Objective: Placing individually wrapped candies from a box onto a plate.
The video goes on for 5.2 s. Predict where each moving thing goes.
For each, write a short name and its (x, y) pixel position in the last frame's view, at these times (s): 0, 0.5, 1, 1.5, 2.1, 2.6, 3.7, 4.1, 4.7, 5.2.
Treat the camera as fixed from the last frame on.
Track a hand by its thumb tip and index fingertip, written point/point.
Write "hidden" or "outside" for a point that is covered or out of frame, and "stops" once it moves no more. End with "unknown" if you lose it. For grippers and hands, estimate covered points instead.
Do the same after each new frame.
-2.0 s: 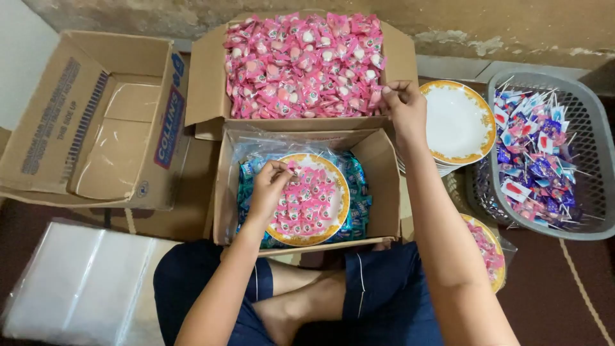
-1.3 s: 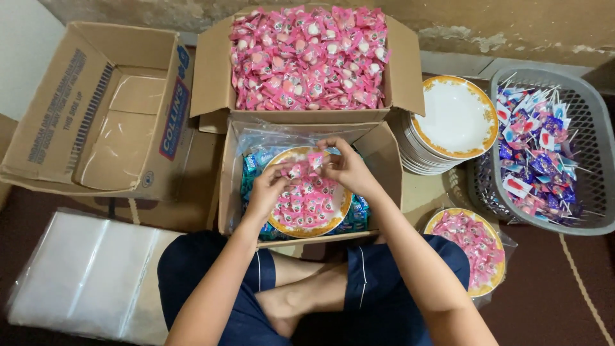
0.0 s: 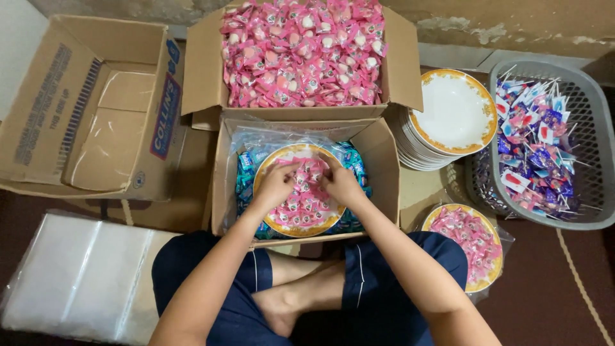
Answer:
pink wrapped candy: (299, 176) (305, 164) hidden hidden hidden hidden hidden hidden hidden hidden
pink wrapped candy: (318, 177) (324, 164) hidden hidden hidden hidden hidden hidden hidden hidden
pink wrapped candy: hidden hidden hidden hidden hidden (302, 80) (313, 181) (316, 191) hidden hidden
pink wrapped candy: hidden hidden hidden hidden (379, 75) (374, 104) (333, 181) (334, 180) hidden hidden
left hand: (296, 182)/(304, 165) (298, 169)/(302, 155) (296, 170)/(303, 153) (300, 138)/(305, 133) (311, 94)/(309, 79) (310, 84)/(306, 78) (310, 187)/(317, 183) (318, 202)/(320, 192) (306, 152)/(303, 145) (329, 88)/(325, 81)
right hand: (320, 180)/(319, 156) (329, 171)/(325, 156) (326, 173)/(321, 168) (368, 124)/(364, 119) (381, 75)/(387, 72) (363, 109)/(369, 100) (336, 190)/(335, 180) (335, 191)/(336, 178) (368, 143)/(375, 146) (366, 88)/(374, 77)

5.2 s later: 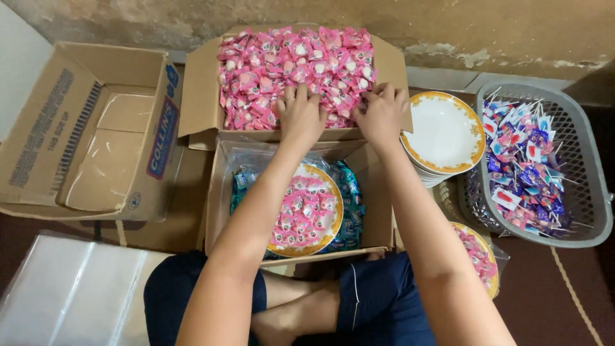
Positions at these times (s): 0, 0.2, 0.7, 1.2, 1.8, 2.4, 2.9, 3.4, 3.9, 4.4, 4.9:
pink wrapped candy: hidden hidden (316, 107) (296, 118) (276, 185) (281, 204) (279, 205) hidden hidden hidden hidden
pink wrapped candy: hidden hidden (362, 102) (361, 101) (327, 174) (297, 199) (298, 203) hidden hidden hidden hidden
left hand: (322, 110)/(317, 103) (326, 112)/(321, 101) (324, 110)/(319, 109) (310, 120)/(306, 119) (283, 198)/(280, 180) (280, 209)/(287, 197) (280, 218)/(280, 201) (281, 219)/(277, 204) (281, 219)/(277, 206) (279, 214)/(280, 202) (273, 134)/(264, 115)
right hand: (357, 109)/(365, 98) (357, 107)/(361, 98) (358, 109)/(363, 100) (370, 98)/(370, 98) (328, 184)/(323, 172) (300, 214)/(305, 204) (300, 216)/(303, 206) (294, 218)/(286, 206) (290, 216)/(299, 204) (303, 200)/(310, 198) (354, 114)/(354, 103)

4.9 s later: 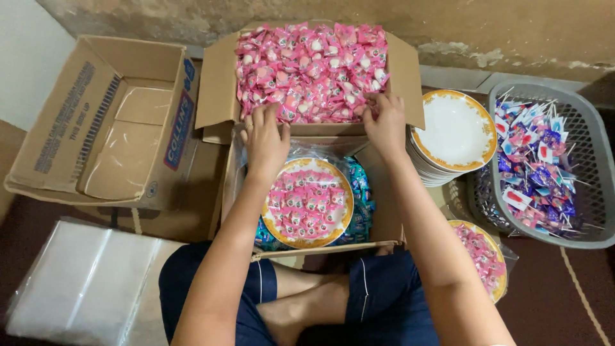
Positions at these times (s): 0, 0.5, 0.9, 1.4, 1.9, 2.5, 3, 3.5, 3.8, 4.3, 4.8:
pink wrapped candy: hidden (292, 108) (287, 139) (273, 191) (277, 198) (274, 197) hidden hidden hidden hidden hidden
pink wrapped candy: hidden (357, 100) (368, 95) (314, 177) (298, 194) (310, 185) hidden hidden hidden hidden hidden
pink wrapped candy: hidden hidden hidden hidden hidden hidden hidden hidden (302, 104) (294, 158) (310, 197)
pink wrapped candy: hidden hidden hidden hidden hidden hidden hidden hidden (374, 98) (347, 158) (338, 199)
left hand: (287, 127)/(279, 108) (300, 117)/(294, 101) (294, 145)/(279, 124) (278, 204)/(272, 189) (278, 209)/(280, 196) (280, 208)/(277, 197) (300, 139)/(300, 132) (310, 117)/(304, 101) (301, 109)/(302, 100) (295, 162)/(295, 158) (305, 209)/(319, 201)
right hand: (367, 109)/(367, 98) (357, 104)/(361, 95) (370, 98)/(370, 94) (318, 177)/(310, 172) (300, 202)/(297, 193) (315, 191)/(311, 184) (371, 127)/(371, 122) (368, 113)/(372, 104) (374, 101)/(373, 97) (350, 164)/(349, 156) (343, 203)/(337, 195)

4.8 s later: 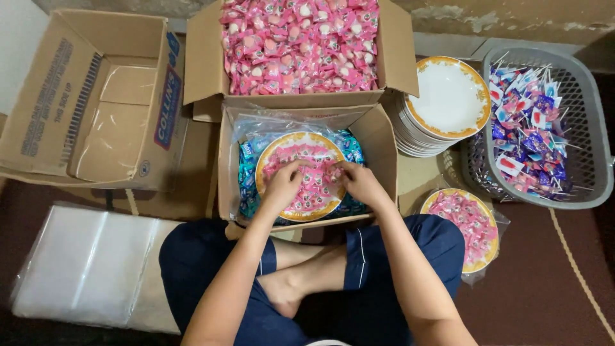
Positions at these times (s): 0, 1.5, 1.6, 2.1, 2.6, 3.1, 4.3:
pink wrapped candy: (305, 168) (322, 166) hidden hidden hidden hidden hidden
left hand: (300, 180)/(314, 172) (323, 169)/(314, 167) (314, 161)/(309, 158) (315, 160)/(321, 159) (325, 173)/(333, 160) (331, 164)/(320, 152) (318, 67)/(317, 61)
right hand: (338, 174)/(332, 167) (333, 191)/(336, 176) (336, 185)/(339, 173) (360, 125)/(364, 122) (350, 154)/(352, 150) (351, 156)/(351, 152) (388, 57)/(386, 60)

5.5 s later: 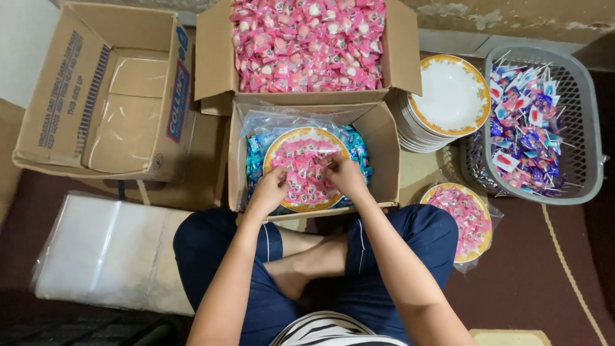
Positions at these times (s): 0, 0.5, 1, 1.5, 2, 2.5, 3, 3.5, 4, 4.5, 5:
pink wrapped candy: (287, 177) (298, 174) (280, 172) (272, 178) (275, 163) hidden hidden hidden hidden hidden hidden
pink wrapped candy: hidden hidden hidden hidden hidden hidden hidden hidden (316, 50) (304, 138) (302, 176)
pink wrapped candy: hidden hidden hidden hidden hidden hidden hidden (366, 74) (356, 110) (336, 146) (323, 171)
left hand: (290, 185)/(293, 175) (298, 186)/(302, 173) (282, 181)/(284, 170) (272, 183)/(275, 176) (274, 169)/(274, 161) (303, 82)/(301, 72) (309, 71)/(313, 53) (311, 65)/(317, 56) (319, 65)/(320, 55) (304, 144)/(302, 133) (302, 184)/(305, 181)
right hand: (325, 172)/(322, 166) (320, 181)/(315, 174) (316, 179)/(314, 172) (292, 179)/(289, 171) (325, 159)/(320, 152) (364, 80)/(364, 76) (354, 75)/(356, 62) (365, 75)/(367, 66) (365, 107)/(359, 102) (338, 155)/(336, 142) (325, 178)/(322, 169)

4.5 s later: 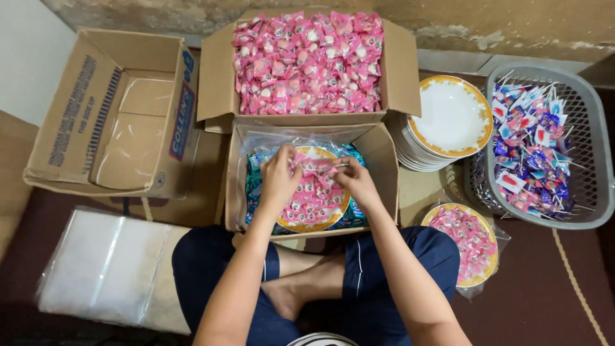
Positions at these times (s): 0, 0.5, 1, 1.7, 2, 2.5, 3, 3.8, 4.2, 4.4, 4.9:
pink wrapped candy: (299, 161) (299, 198) (303, 194) hidden hidden hidden hidden hidden hidden hidden hidden
pink wrapped candy: (332, 169) (320, 193) (319, 191) hidden hidden hidden hidden hidden hidden hidden hidden
pink wrapped candy: hidden hidden hidden hidden hidden hidden (320, 92) (316, 168) (321, 195) (324, 192) (305, 193)
pink wrapped candy: hidden hidden hidden hidden hidden hidden (364, 95) (348, 172) (339, 195) (340, 194) (334, 198)
left hand: (299, 168)/(296, 157) (298, 205)/(301, 203) (300, 207)/(303, 199) (300, 171)/(302, 165) (306, 112)/(308, 104) (324, 102)/(316, 88) (329, 94)/(319, 91) (314, 179)/(318, 165) (319, 207)/(323, 201) (321, 206)/(324, 199) (305, 204)/(307, 196)
right hand: (333, 178)/(332, 165) (322, 200)/(319, 191) (322, 200)/(317, 189) (345, 166)/(343, 162) (360, 111)/(359, 107) (352, 101)/(353, 94) (363, 102)/(359, 94) (356, 171)/(350, 164) (341, 199)/(336, 191) (342, 200)/(338, 192) (337, 206)/(334, 196)

